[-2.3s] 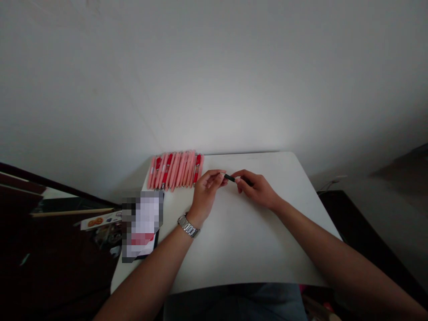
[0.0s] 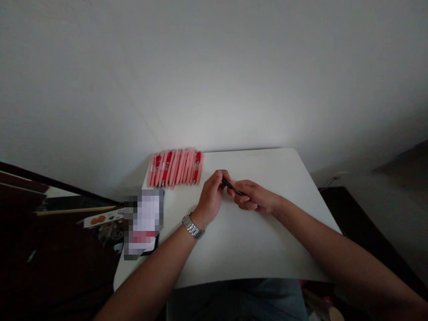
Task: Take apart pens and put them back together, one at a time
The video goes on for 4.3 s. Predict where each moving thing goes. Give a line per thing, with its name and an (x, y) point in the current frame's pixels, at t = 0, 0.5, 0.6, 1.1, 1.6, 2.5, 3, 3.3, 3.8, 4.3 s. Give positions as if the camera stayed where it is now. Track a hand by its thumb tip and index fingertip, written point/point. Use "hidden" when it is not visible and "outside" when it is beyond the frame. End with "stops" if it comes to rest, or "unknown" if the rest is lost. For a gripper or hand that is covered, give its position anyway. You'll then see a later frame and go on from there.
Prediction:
pen barrel with black clip: (239, 193) (228, 188) (229, 188) (232, 185) (232, 188) (239, 192) (243, 191) (241, 191) (233, 188) (237, 185)
black pen grip with tip: (226, 184) (223, 190) (222, 192) (225, 183) (226, 182) (227, 181) (229, 181) (228, 182) (226, 182) (225, 179)
left hand: (221, 172)/(229, 182) (216, 169)/(215, 194) (216, 169)/(216, 194) (218, 170)/(233, 180) (219, 172)/(231, 182) (220, 173)/(235, 175) (223, 174)/(234, 169) (220, 172)/(228, 180) stops
right hand: (230, 182)/(231, 196) (221, 195)/(227, 205) (222, 196)/(223, 201) (230, 184)/(232, 198) (230, 180)/(230, 195) (231, 178)/(233, 194) (231, 180)/(240, 193) (228, 178)/(235, 192) (228, 178)/(230, 194) (226, 184)/(224, 186)

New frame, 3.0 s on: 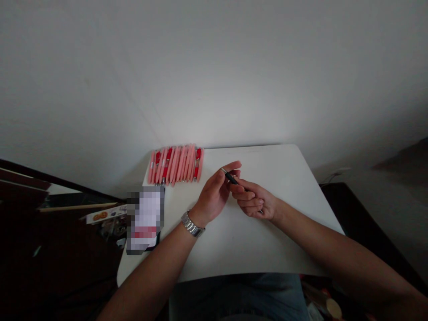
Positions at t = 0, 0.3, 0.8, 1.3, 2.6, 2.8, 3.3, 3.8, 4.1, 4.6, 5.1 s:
pen barrel with black clip: (243, 187) (241, 187) (233, 185) (237, 182) (236, 183) (243, 180) (243, 178) (244, 181) (245, 190) (237, 182) (237, 180)
black pen grip with tip: (229, 177) (228, 178) (226, 179) (225, 175) (226, 175) (226, 173) (224, 170) (228, 174) (229, 178) (228, 176) (227, 175)
left hand: (222, 170)/(234, 165) (220, 169)/(228, 177) (219, 168)/(227, 177) (218, 169)/(228, 175) (221, 169)/(228, 171) (221, 169)/(228, 168) (217, 169)/(225, 166) (225, 172)/(230, 169) (223, 172)/(233, 164) (223, 171)/(231, 175) (221, 171)/(229, 171)
right hand: (231, 177)/(240, 190) (228, 174)/(235, 188) (228, 175)/(230, 191) (226, 180)/(224, 183) (232, 178)/(228, 190) (231, 181)/(230, 183) (236, 177)/(231, 177) (234, 180)/(228, 180) (235, 180)/(235, 192) (235, 178)/(236, 191) (232, 180)/(231, 184)

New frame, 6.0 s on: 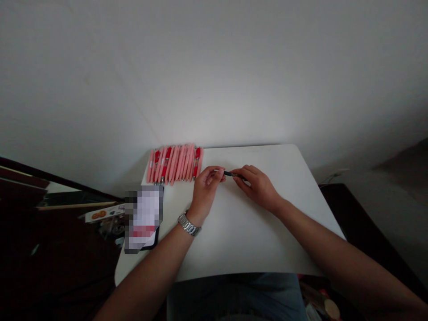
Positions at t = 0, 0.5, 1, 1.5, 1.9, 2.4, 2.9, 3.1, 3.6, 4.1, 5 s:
pen barrel with black clip: (242, 178) (243, 178) (244, 177) (245, 177) (245, 175) (245, 176) (251, 172) (254, 170) (250, 171) stops
black pen grip with tip: (227, 173) (221, 176) (219, 175) (218, 174) (218, 174) (218, 174) (215, 172) (214, 172) (216, 175) (217, 178) (213, 178)
thin ink refill: hidden (232, 177) (233, 176) (231, 174) (230, 173) (231, 175) (237, 170) (240, 167) (236, 169) stops
left hand: (223, 171)/(224, 170) (228, 177)/(229, 175) (227, 176)/(227, 175) (223, 174)/(223, 173) (222, 175)/(223, 172) (223, 176)/(224, 173) (220, 173)/(220, 170) (218, 172)/(218, 170) (219, 177)/(222, 174) (220, 179)/(222, 177) (219, 175)/(219, 170)
right hand: (235, 179)/(230, 176) (236, 178)/(231, 174) (236, 178)/(232, 174) (238, 177)/(234, 175) (239, 176)/(229, 171) (237, 177)/(235, 175) (244, 172)/(241, 171) (247, 170)/(245, 169) (244, 171)/(242, 169) stops

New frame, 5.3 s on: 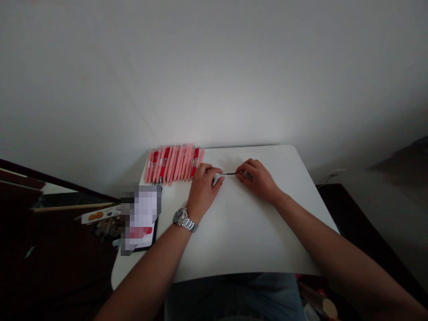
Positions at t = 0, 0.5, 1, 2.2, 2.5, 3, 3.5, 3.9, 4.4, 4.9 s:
thin ink refill: (231, 174) (234, 171) (233, 172) (233, 173) (233, 172) (230, 173) (229, 172) (224, 166) (215, 171) (207, 178)
left hand: (222, 177)/(223, 172) (216, 173)/(219, 172) (210, 171)/(217, 169) (208, 171)/(211, 170) (207, 171)/(210, 167) (225, 177)/(226, 174) (222, 174)/(223, 172) (212, 166)/(210, 164) (209, 163)/(208, 162) (208, 168)/(206, 163)

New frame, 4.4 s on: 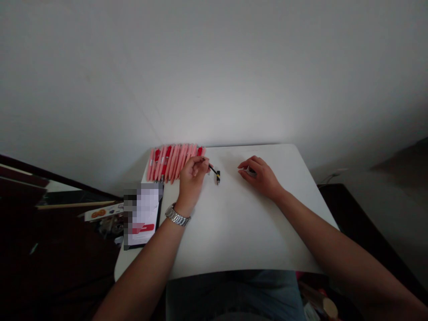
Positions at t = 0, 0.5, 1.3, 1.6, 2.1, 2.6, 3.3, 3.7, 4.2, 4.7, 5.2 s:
pen barrel with black clip: (247, 170) (247, 171) (246, 172) (247, 173) (244, 176) (242, 176) (240, 169) stops
thin ink refill: (213, 169) (206, 177) stops
left hand: (208, 161)/(207, 161) (208, 167)/(206, 162) (208, 168)/(207, 168) (210, 168)/(211, 167) (226, 178)/(228, 173) (227, 179)/(227, 176) (222, 175)/(222, 172) (220, 174)/(221, 170) (220, 175)/(221, 171) (217, 172)/(217, 168) (217, 174)/(219, 172)
right hand: (241, 171)/(239, 169) (240, 171)/(238, 169) (240, 172)/(235, 168) (240, 172)/(232, 166) (235, 178)/(234, 175) (234, 179)/(234, 175) (238, 173)/(238, 167) (238, 171)/(240, 165) (241, 168)/(239, 163) (243, 167)/(241, 162) (244, 165)/(243, 160)

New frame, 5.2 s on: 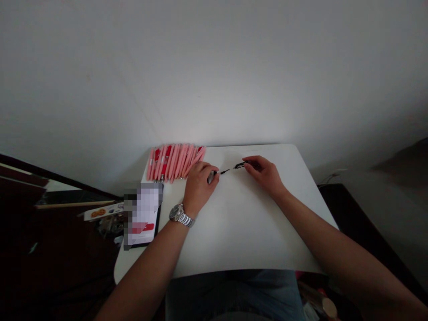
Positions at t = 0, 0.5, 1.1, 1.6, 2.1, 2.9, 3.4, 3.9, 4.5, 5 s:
left hand: (218, 173)/(219, 172) (221, 177)/(222, 174) (221, 178)/(223, 175) (218, 174)/(219, 171) (217, 172)/(218, 170) (217, 171)/(219, 170) (213, 168)/(214, 167) (211, 168)/(212, 168) (209, 164)/(210, 164) (203, 165)/(204, 165)
right hand: (244, 165)/(243, 160) (244, 165)/(243, 161) (245, 165)/(243, 160) (245, 165)/(241, 159) (244, 166)/(243, 159) (245, 165)/(244, 161) (243, 168)/(243, 164) (243, 173)/(241, 169) (246, 166)/(245, 166) (250, 162)/(253, 165)

